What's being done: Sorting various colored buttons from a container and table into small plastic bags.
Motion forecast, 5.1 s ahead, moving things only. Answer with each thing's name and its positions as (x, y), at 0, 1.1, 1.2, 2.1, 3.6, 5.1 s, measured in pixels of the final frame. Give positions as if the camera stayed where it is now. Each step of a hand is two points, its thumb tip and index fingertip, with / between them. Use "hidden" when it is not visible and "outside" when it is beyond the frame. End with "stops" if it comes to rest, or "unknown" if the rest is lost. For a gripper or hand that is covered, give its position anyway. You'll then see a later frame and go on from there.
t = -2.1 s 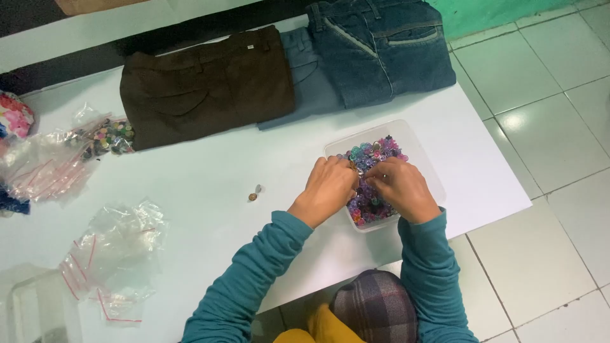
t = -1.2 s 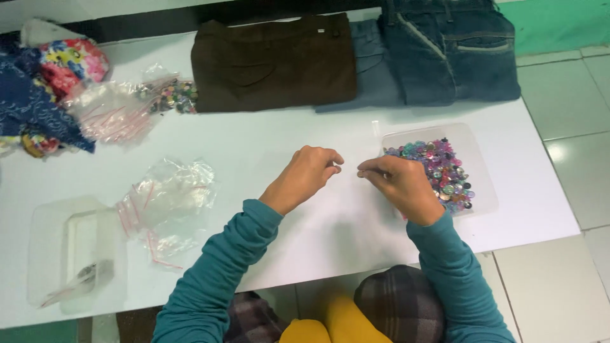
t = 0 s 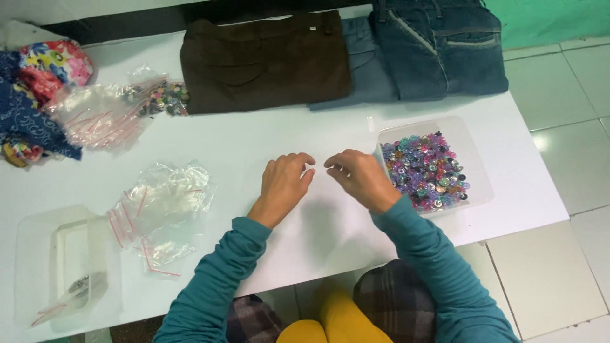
left hand: (310, 172)/(310, 162) (378, 153)/(381, 154) (379, 152)/(381, 154) (291, 157)/(292, 153) (391, 172)/(393, 169) (392, 175)/(399, 171)
right hand: (331, 170)/(327, 164) (388, 176)/(390, 169) (391, 176)/(393, 170) (306, 154)/(304, 151) (411, 173)/(407, 166) (423, 170)/(420, 168)

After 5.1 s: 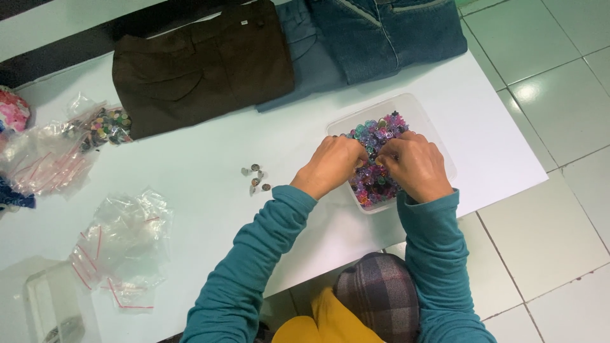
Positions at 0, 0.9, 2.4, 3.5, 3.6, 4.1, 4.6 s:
left hand: (356, 167)/(362, 162) (257, 201)/(256, 197) (384, 169)/(386, 166) (377, 140)/(379, 134) (378, 134)/(380, 133) (382, 131)/(384, 129) (387, 135)/(387, 133)
right hand: (386, 157)/(383, 154) (281, 193)/(278, 190) (413, 167)/(414, 163) (417, 141)/(419, 139) stops

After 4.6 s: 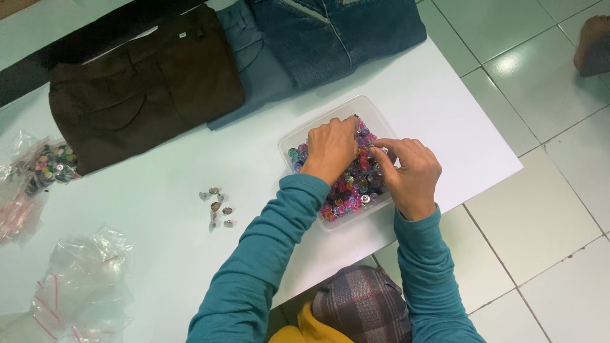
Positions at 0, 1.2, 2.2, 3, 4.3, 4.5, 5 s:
round metal button: (372, 146) (372, 145) (371, 146) (273, 163) (228, 171) (228, 171) (223, 172)
left hand: (348, 138)/(347, 135) (333, 146)/(335, 147) (349, 135)/(350, 133) (200, 189)/(202, 184) (209, 184)/(209, 179) (207, 184)/(207, 177) (116, 225)/(119, 213)
right hand: (372, 146)/(375, 144) (371, 146)/(374, 142) (371, 146)/(374, 143) (274, 163)/(271, 159) (229, 170)/(231, 166) (231, 168)/(232, 165) (172, 208)/(168, 203)

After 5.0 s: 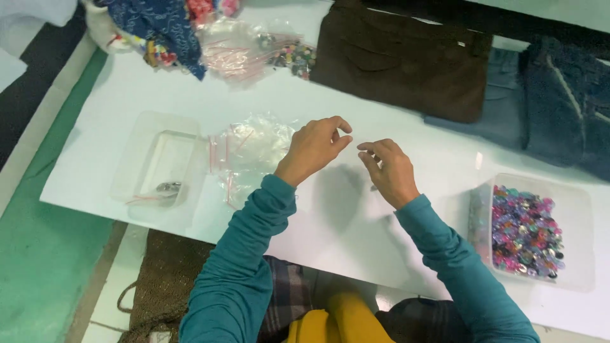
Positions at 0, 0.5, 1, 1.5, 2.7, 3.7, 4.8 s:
small clear zip bag: (250, 191) (254, 192) (254, 194) (339, 157) (395, 174) (382, 171) (384, 179)
left hand: (346, 138)/(345, 131) (250, 190)/(251, 184) (234, 185)/(235, 175) (339, 153)/(350, 139) (403, 183)/(394, 172) (388, 190)/(389, 159) (391, 198)/(394, 168)
right hand: (364, 155)/(361, 149) (274, 187)/(272, 178) (279, 184)/(278, 183) (366, 167)/(355, 170) (393, 182)/(398, 180) (405, 186)/(405, 177) (405, 186)/(404, 174)

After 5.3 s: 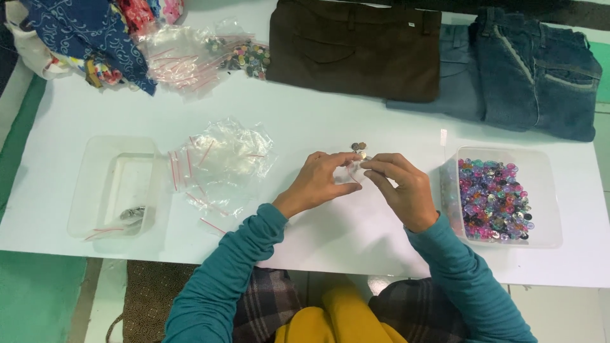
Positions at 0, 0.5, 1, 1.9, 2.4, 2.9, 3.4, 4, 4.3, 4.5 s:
small clear zip bag: (349, 172) (332, 161) (335, 164) (342, 169) (345, 171) (335, 165) (339, 167) (342, 170) stops
left hand: (361, 189)/(359, 158) (345, 173)/(342, 142) (347, 179)/(344, 147) (353, 185)/(352, 155) (355, 186)/(354, 157) (348, 178)/(346, 147) (351, 182)/(349, 152) (353, 185)/(353, 154) stops
right hand: (369, 171)/(364, 163) (357, 178)/(351, 168) (353, 185)/(348, 180) (365, 171)/(359, 163) (369, 166)/(362, 156) (370, 163)/(364, 154) (379, 159)/(373, 156) (368, 168)/(359, 165) stops

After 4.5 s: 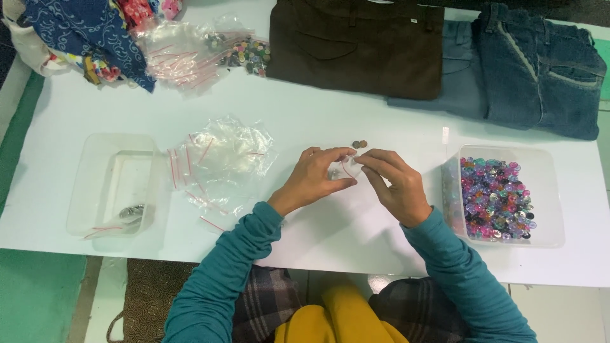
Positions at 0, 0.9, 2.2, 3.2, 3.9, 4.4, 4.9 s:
left hand: (355, 184)/(354, 153) (350, 179)/(348, 147) (354, 183)/(353, 153) (353, 183)/(353, 152) (354, 185)/(354, 153) (356, 186)/(355, 155) (356, 169)/(335, 152)
right hand: (366, 166)/(357, 160) (360, 165)/(359, 163) (360, 169)/(355, 159) (360, 169)/(358, 166) (364, 169)/(361, 163) (361, 170)/(353, 161) (360, 167)/(365, 145)

